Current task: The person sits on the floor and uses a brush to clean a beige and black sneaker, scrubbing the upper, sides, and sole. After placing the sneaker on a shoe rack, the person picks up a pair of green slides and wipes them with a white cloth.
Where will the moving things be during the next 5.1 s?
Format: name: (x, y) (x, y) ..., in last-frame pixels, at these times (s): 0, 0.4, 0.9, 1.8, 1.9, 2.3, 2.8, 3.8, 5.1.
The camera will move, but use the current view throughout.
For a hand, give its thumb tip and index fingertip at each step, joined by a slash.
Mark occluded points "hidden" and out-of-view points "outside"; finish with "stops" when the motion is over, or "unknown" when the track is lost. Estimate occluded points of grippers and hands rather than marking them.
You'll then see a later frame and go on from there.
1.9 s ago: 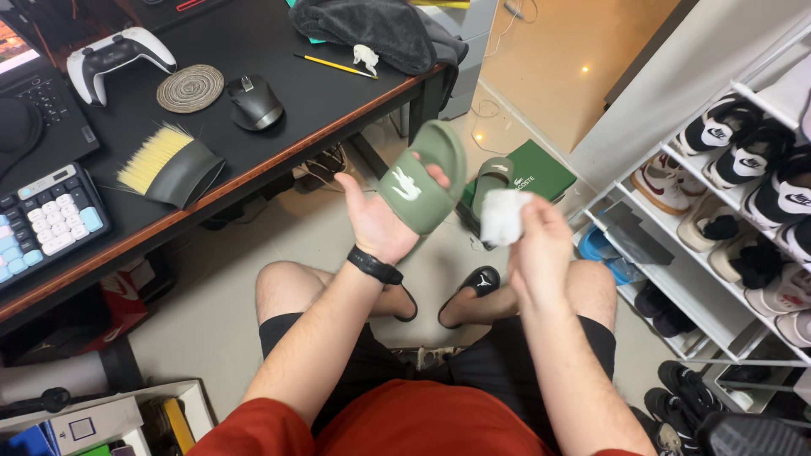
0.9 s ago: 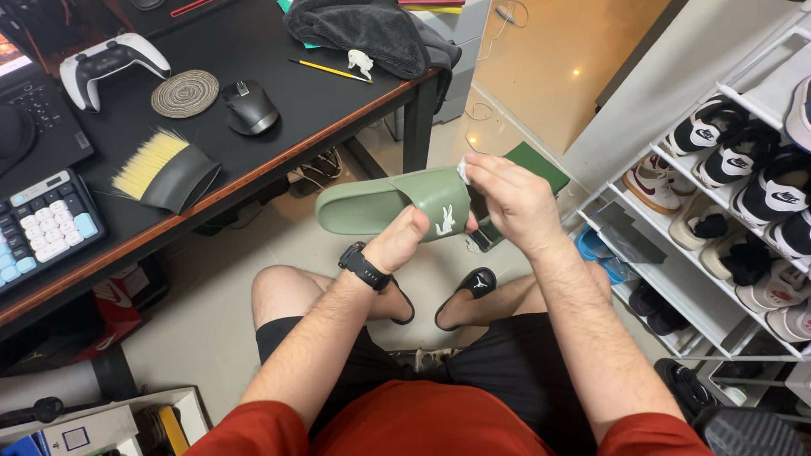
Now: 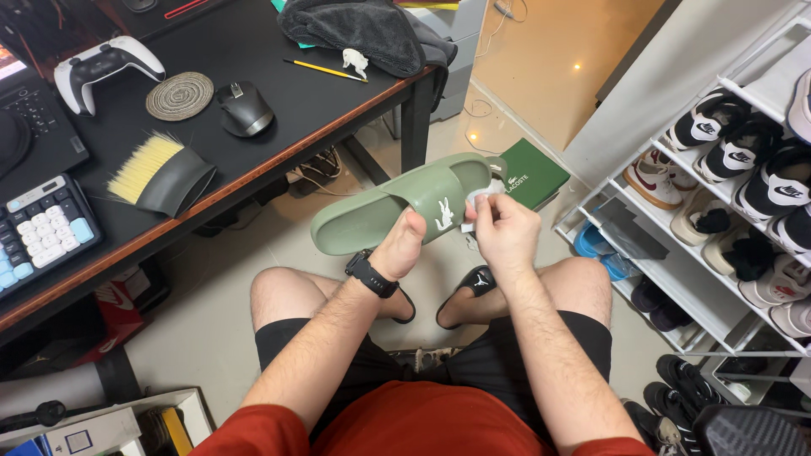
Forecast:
green slide sandal with white crocodile logo: (405, 205) (408, 209) (405, 205) (461, 196) (454, 197) (439, 216) (408, 178) (393, 162) (408, 176)
white wiping cloth: (483, 198) (478, 194) (500, 174) (475, 176) (472, 177) (453, 166) (461, 183) (439, 214) (432, 182)
left hand: (408, 222)/(468, 210) (401, 208)/(466, 206) (385, 188)/(458, 193) (406, 192)/(409, 207) (391, 185)/(405, 189) (401, 215)/(442, 218) (403, 187)/(421, 180) (402, 186)/(393, 168) (377, 160)/(423, 169)
right hand: (480, 197)/(483, 208) (484, 178)/(493, 190) (510, 156)/(519, 167) (472, 151)/(474, 160) (465, 150)/(467, 161) (439, 142)/(438, 152) (473, 159)/(476, 158) (438, 231)/(439, 226) (442, 184)/(433, 176)

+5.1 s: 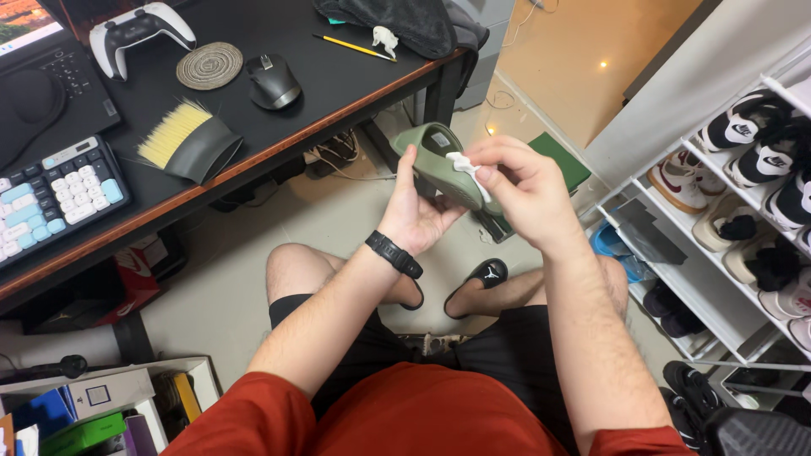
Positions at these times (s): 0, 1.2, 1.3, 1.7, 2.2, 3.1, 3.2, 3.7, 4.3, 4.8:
green slide sandal with white crocodile logo: (437, 165) (416, 163) (418, 164) (411, 164) (410, 146) (400, 157) (400, 157) (402, 152) (406, 154) (416, 160)
white wiping cloth: (466, 171) (489, 185) (461, 177) (456, 240) (449, 241) (458, 197) (462, 207) (459, 202) (471, 211) (425, 217)
left hand: (409, 146)/(452, 160) (388, 174)/(448, 169) (388, 178)/(446, 169) (381, 186)/(444, 169) (401, 176)/(439, 159) (367, 163)/(427, 154) (367, 157)/(424, 151) (392, 158)/(417, 152) (387, 163)/(431, 156) (390, 177)/(441, 171)
right hand: (477, 174)/(468, 165) (497, 189)/(501, 181) (474, 187)/(475, 179) (469, 243)/(466, 235) (452, 240)/(451, 237) (471, 199)/(464, 197) (466, 203)/(459, 203) (455, 220)/(452, 208) (492, 219)/(492, 215) (431, 222)/(433, 217)

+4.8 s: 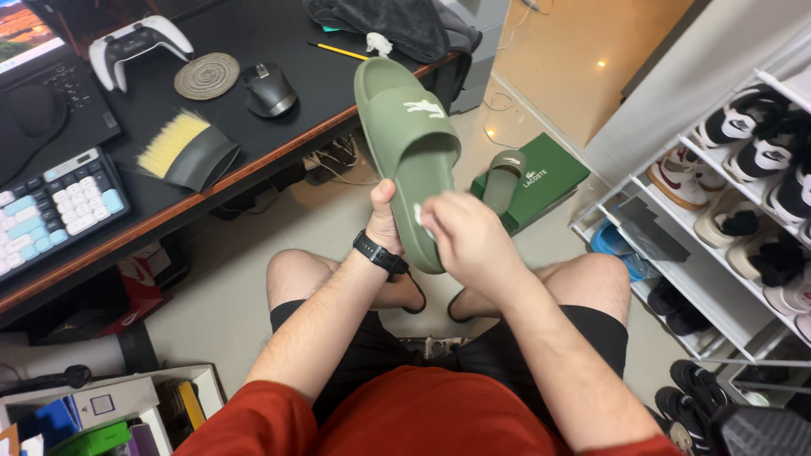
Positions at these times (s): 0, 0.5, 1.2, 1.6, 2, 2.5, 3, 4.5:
green slide sandal with white crocodile logo: (411, 158) (419, 161) (421, 150) (451, 155) (450, 156) (456, 159) (463, 176) (429, 148)
white wiping cloth: (421, 215) (447, 209) (429, 248) (466, 195) (469, 222) (497, 177) (506, 127) (469, 226)
left hand: (384, 177)/(437, 169) (398, 188)/(447, 177) (413, 185)/(434, 161) (451, 183)/(442, 167) (458, 189)/(437, 164) (457, 192)/(442, 165) (468, 210)/(453, 174) (436, 170)/(424, 161)
right hand: (426, 220)/(429, 215) (456, 215)/(456, 209) (435, 249)/(432, 247) (468, 198)/(470, 193) (473, 221)/(474, 216) (506, 177)/(508, 174) (520, 116)/(523, 111) (474, 229)/(478, 226)

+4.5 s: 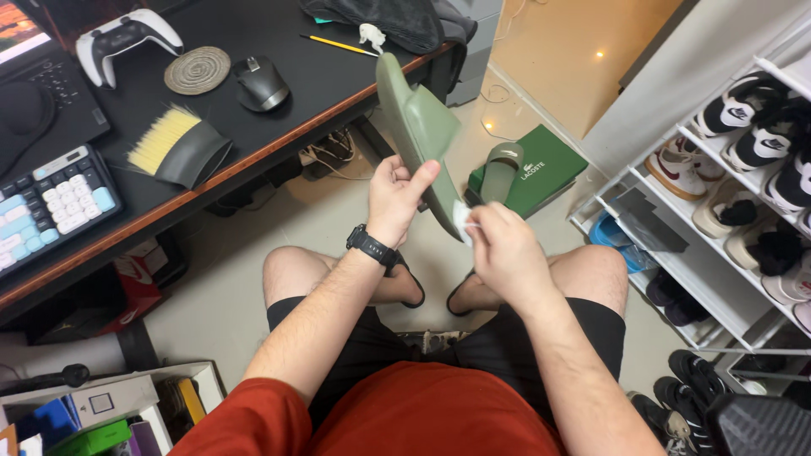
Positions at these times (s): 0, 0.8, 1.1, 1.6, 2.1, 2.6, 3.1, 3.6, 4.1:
green slide sandal with white crocodile logo: (422, 142) (398, 145) (406, 149) (408, 159) (411, 159) (428, 164) (441, 155) (425, 170) (418, 165)
white wiping cloth: (463, 219) (525, 196) (507, 198) (445, 170) (510, 174) (467, 180) (456, 184) (446, 187) (436, 191)
left hand: (429, 164)/(418, 155) (354, 132)/(408, 135) (364, 143)/(422, 147) (371, 154)/(427, 157) (370, 145)/(451, 158) (398, 179)/(447, 169) (415, 164)/(443, 158) (409, 173)/(410, 157) (394, 149)/(410, 143)
right hand: (467, 222)/(471, 218) (533, 189)/(527, 188) (521, 186)/(519, 185) (447, 167)/(446, 165) (511, 158)/(518, 140) (471, 156)/(480, 153) (473, 150)/(484, 159) (450, 178)/(459, 182) (450, 186)/(452, 174)

